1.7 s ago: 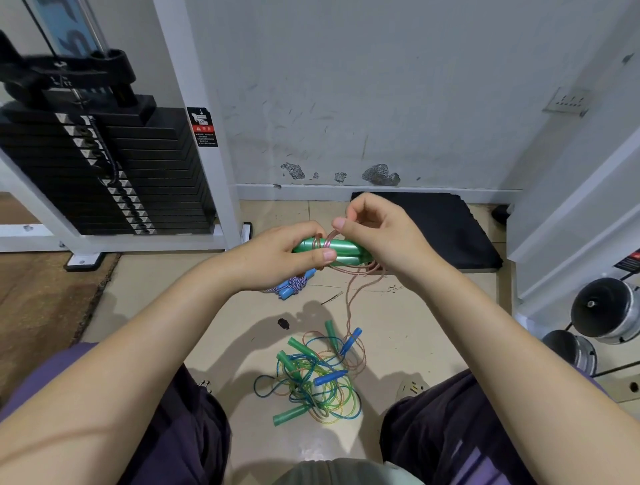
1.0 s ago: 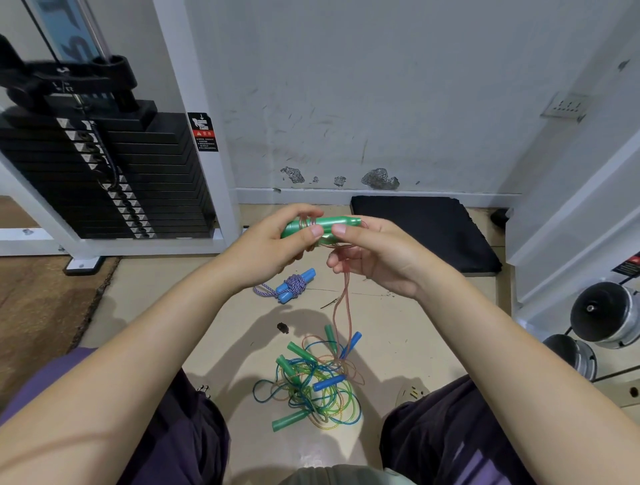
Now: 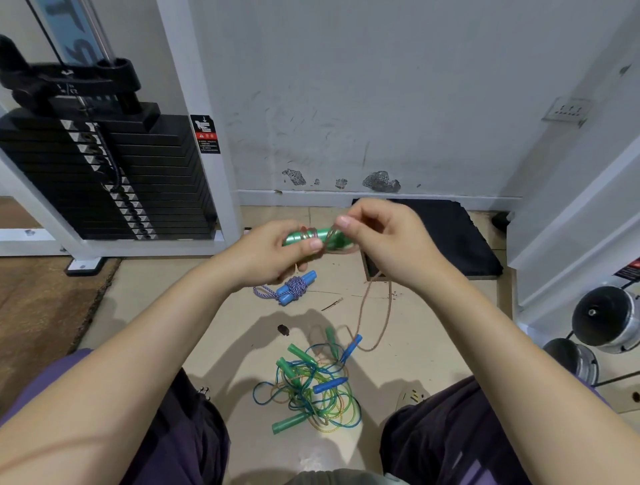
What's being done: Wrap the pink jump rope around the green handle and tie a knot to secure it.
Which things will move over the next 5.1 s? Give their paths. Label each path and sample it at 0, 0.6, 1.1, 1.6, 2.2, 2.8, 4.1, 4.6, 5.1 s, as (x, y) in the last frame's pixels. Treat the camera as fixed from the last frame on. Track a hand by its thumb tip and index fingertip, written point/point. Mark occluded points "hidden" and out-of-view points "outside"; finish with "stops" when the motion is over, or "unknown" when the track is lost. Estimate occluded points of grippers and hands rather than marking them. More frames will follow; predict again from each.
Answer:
pink jump rope with green handles: (322, 238) (330, 260) (331, 264) (325, 241) (302, 202) (304, 212) (322, 254) (295, 197) (293, 197)
left hand: (320, 240)/(314, 251) (339, 274)/(317, 282) (333, 275)/(310, 280) (328, 249)/(313, 260) (298, 199)/(293, 230) (307, 212)/(296, 239) (326, 265)/(311, 276) (294, 199)/(294, 229) (289, 197)/(286, 224)
right hand: (338, 219)/(346, 236) (331, 219)/(341, 232) (331, 237)/(328, 244) (334, 212)/(331, 241) (332, 231)/(325, 256) (329, 225)/(348, 250) (325, 228)/(328, 237) (328, 231)/(322, 248) (325, 232)/(334, 248)

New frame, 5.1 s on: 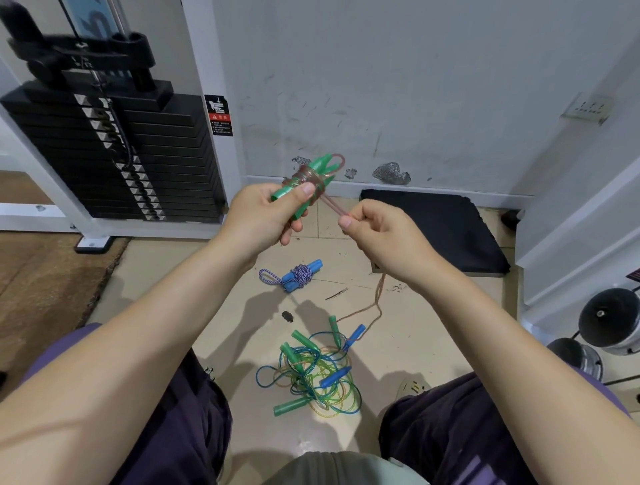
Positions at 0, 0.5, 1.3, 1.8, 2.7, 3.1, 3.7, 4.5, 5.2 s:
pink jump rope with green handles: (310, 181) (348, 262) (346, 238) (318, 188) (341, 254) (339, 260) (336, 265) (336, 235) (318, 203)
left hand: (306, 181)/(301, 208) (350, 271)/(327, 282) (346, 249)/(331, 256) (315, 192)/(305, 217) (343, 254)/(321, 266) (338, 262)/(324, 271) (349, 276)/(330, 281) (346, 249)/(323, 259) (325, 195)/(307, 231)
right hand: (340, 218)/(349, 234) (354, 213)/(354, 228) (348, 205)/(343, 236) (342, 219)/(340, 235) (341, 232)/(362, 235) (328, 231)/(355, 245) (326, 246)/(360, 245) (346, 219)/(335, 230) (356, 220)/(367, 238)

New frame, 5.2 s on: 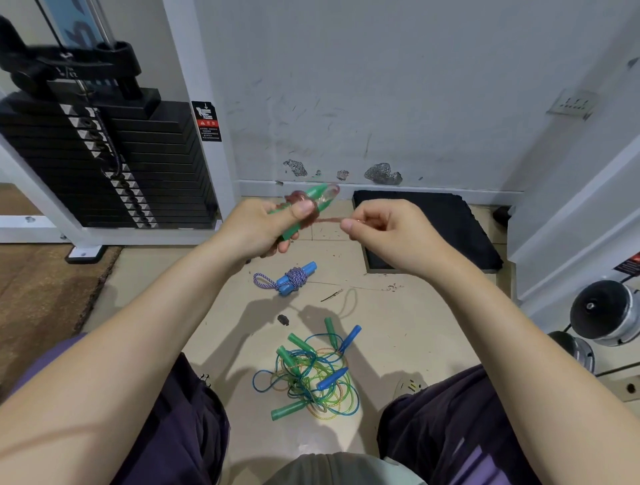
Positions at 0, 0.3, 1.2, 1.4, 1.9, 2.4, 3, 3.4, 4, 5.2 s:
pink jump rope with green handles: (304, 206) (326, 261) (325, 212) (308, 193) (314, 243) (327, 260) (331, 263) (339, 263) (318, 228) (316, 244)
left hand: (311, 198)/(295, 233) (339, 270)/(302, 285) (332, 215)/(315, 239) (310, 187)/(298, 221) (328, 249)/(291, 265) (334, 273)/(333, 271) (337, 276)/(337, 269) (337, 251)/(342, 257) (313, 217)/(329, 218) (326, 220)/(335, 233)
right hand: (342, 221)/(353, 239) (336, 241)/(346, 243) (338, 220)/(333, 208) (336, 224)/(325, 212) (336, 231)/(340, 243) (329, 230)/(333, 240) (328, 236)/(341, 250) (334, 238)/(358, 237) (348, 236)/(352, 228) (358, 220)/(358, 208)

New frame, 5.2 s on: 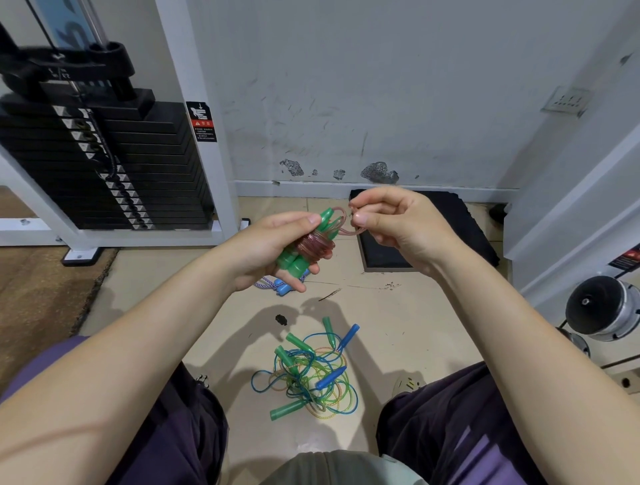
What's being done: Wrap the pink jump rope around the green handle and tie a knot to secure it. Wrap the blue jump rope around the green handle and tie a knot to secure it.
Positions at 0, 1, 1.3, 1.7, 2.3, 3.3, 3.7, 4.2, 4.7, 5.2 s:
pink jump rope with green handles: (312, 243) (317, 252) (314, 247) (313, 249) (305, 252) (315, 244) (313, 251) (300, 252) (306, 263) (307, 289)
left hand: (321, 219)/(331, 232) (327, 230)/(342, 242) (324, 224)/(333, 235) (322, 226)/(331, 239) (316, 228)/(322, 235) (326, 233)/(335, 223) (323, 238)/(335, 231) (312, 240)/(305, 241) (306, 254)/(297, 255) (306, 280)/(299, 291)
right hand: (353, 219)/(353, 207) (348, 223)/(349, 217) (347, 218)/(345, 218) (345, 219)/(344, 220) (348, 213)/(348, 212) (367, 193)/(382, 208) (366, 193)/(377, 204) (355, 197)/(373, 216) (342, 239)/(360, 246) (332, 268)/(340, 272)

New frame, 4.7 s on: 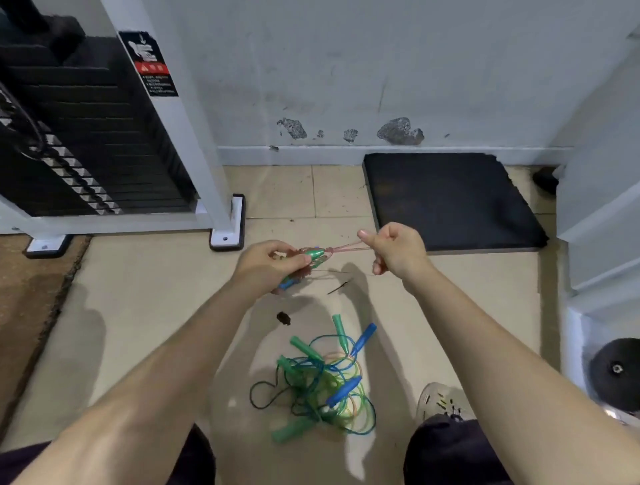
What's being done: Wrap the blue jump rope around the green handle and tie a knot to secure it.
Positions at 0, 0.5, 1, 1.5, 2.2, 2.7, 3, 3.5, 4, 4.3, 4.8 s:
pink jump rope with green handles: (310, 260) (313, 281) (306, 272) stops
blue jump rope with green handles: (308, 382) (308, 382) (308, 382) (314, 375) (325, 316) (359, 368) (344, 335) (331, 283) (328, 293) stops
green jump rope with green handles: (322, 393) (322, 393) (322, 393) (322, 393) (327, 370) outside outside hidden hidden hidden hidden
orange jump rope with blue handles: (344, 391) (344, 391) (344, 391) (344, 391) (340, 393) outside outside outside stops
left hand: (309, 255)/(297, 255) (312, 273)/(304, 286) (308, 337)/(296, 327) (310, 352)/(296, 349) (315, 273)/(302, 269) (319, 272)/(307, 233) (341, 293)/(331, 308) (330, 229)/(348, 252) (351, 244)/(361, 274) (383, 287)/(370, 277) (331, 288)/(305, 326)
right hand: (359, 232)/(383, 243) (344, 259)/(353, 264) (343, 312)/(358, 316) (342, 349)/(345, 353) (359, 257)/(364, 267) (358, 242)/(354, 245) (358, 224)/(349, 221) (363, 224)/(368, 246) (360, 280)/(357, 264) (368, 271)/(375, 278) (427, 210)/(430, 224)

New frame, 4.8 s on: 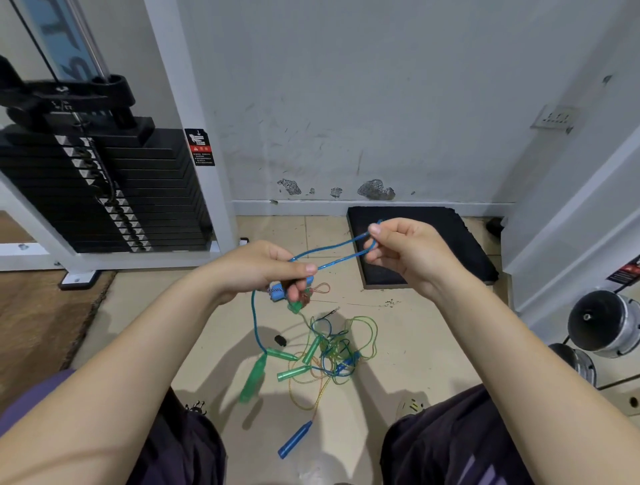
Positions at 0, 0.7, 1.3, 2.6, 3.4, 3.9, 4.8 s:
blue jump rope with green handles: (318, 268) (320, 298) (323, 272) (326, 293) (326, 295) (312, 295) (314, 294)
green jump rope with green handles: (335, 350) (335, 350) (335, 350) (335, 350) (335, 350) (289, 369) (288, 362)
left hand: (319, 267)/(305, 287) (319, 274)/(318, 294) (311, 243)/(311, 262) (314, 278)/(320, 294) (317, 272)/(325, 287) (321, 260)/(322, 279) (319, 256)/(324, 275)
right hand: (369, 229)/(371, 236) (322, 287)/(330, 279) (336, 264)/(338, 248) (337, 250)/(343, 256) (337, 257)/(336, 264) (323, 270)/(333, 259) (321, 275)/(329, 264)

